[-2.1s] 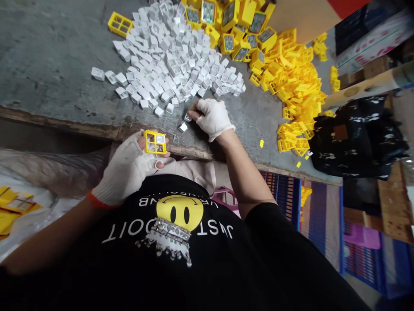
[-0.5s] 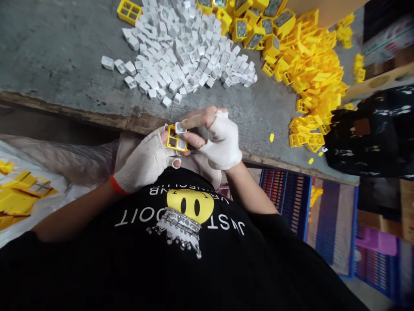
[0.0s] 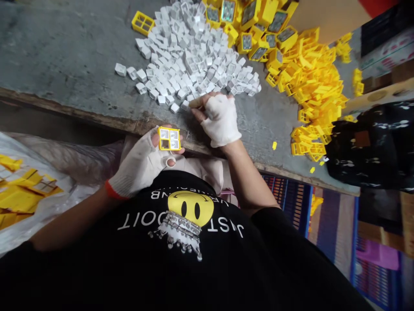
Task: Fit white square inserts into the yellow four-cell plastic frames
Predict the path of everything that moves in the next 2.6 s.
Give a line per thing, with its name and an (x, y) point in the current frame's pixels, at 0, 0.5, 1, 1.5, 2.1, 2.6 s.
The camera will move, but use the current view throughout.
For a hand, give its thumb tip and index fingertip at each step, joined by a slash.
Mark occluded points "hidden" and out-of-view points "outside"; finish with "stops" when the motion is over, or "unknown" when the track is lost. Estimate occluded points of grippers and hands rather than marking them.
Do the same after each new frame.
yellow four-cell frame: (169, 139) (175, 140) (176, 140) (172, 152) (143, 129) (174, 135)
white square insert: hidden hidden hidden hidden (174, 116) (180, 142)
left hand: (163, 129)/(171, 129) (173, 133)/(176, 135) (172, 135)/(177, 136) (168, 139)/(175, 141) (144, 131)/(137, 116) (177, 140)/(168, 119)
right hand: (192, 109)/(187, 107) (175, 140)/(178, 135) (184, 142)/(174, 134) (183, 156)/(170, 160) (177, 117)/(175, 121) (184, 143)/(170, 144)

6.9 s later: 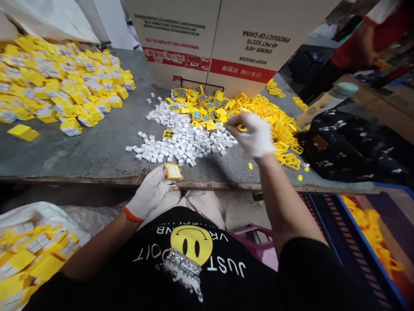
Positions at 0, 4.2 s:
left hand: (173, 168)/(173, 166) (144, 177)/(147, 165)
right hand: (214, 128)/(216, 120) (167, 145)/(165, 136)

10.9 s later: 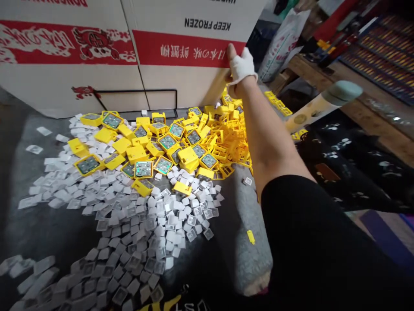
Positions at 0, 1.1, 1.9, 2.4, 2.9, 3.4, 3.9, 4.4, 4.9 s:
large cardboard box with red stripe: (129, 43) (144, 11) (165, 99) (190, 205) stops
right hand: (233, 47)/(232, 48) (241, 61)/(250, 62) (187, 103)/(178, 93) (287, 140)/(279, 142) (268, 186)/(267, 185) outside (212, 222)/(204, 216) outside (169, 273)/(165, 267)

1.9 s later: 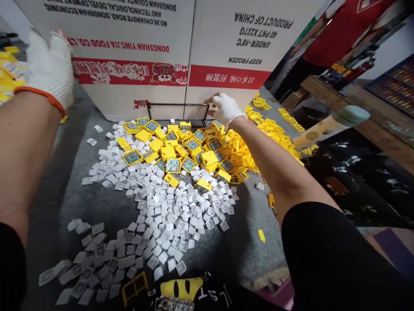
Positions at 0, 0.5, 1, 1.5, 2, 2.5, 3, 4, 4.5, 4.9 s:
yellow four-cell frame: hidden hidden hidden (184, 310) outside outside outside outside outside outside
large cardboard box with red stripe: (207, 112) (226, 185) stops
white square insert: hidden hidden hidden hidden hidden hidden (185, 247) outside outside outside
white square insert: hidden hidden hidden hidden hidden hidden hidden (174, 242) (170, 264) (167, 281)
right hand: (210, 114)/(203, 105) (299, 152)/(292, 153) (279, 194)/(279, 193) outside (225, 220)/(218, 214) outside/(185, 310) (187, 257)/(182, 252) (179, 244)/(170, 242) outside (169, 246)/(167, 242)

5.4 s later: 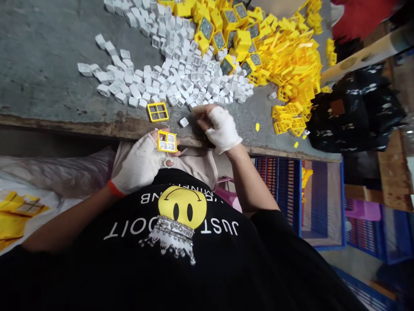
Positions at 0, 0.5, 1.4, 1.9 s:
yellow four-cell frame: (167, 142) (169, 144) (181, 141) (181, 143)
white square insert: (171, 147) (175, 147) (184, 146) (184, 148)
white square insert: (163, 145) (168, 145) (177, 145) (176, 146)
white square insert: (171, 137) (176, 137) (186, 138) (185, 139)
white square insert: (184, 122) (164, 139) (178, 136) (177, 137)
left hand: (156, 130)/(166, 132) (164, 132)/(173, 132) (180, 130)/(181, 130) (177, 129)/(182, 129)
right hand: (198, 122)/(186, 113) (160, 145)/(162, 145) (221, 111)/(217, 105) (211, 132)/(207, 112)

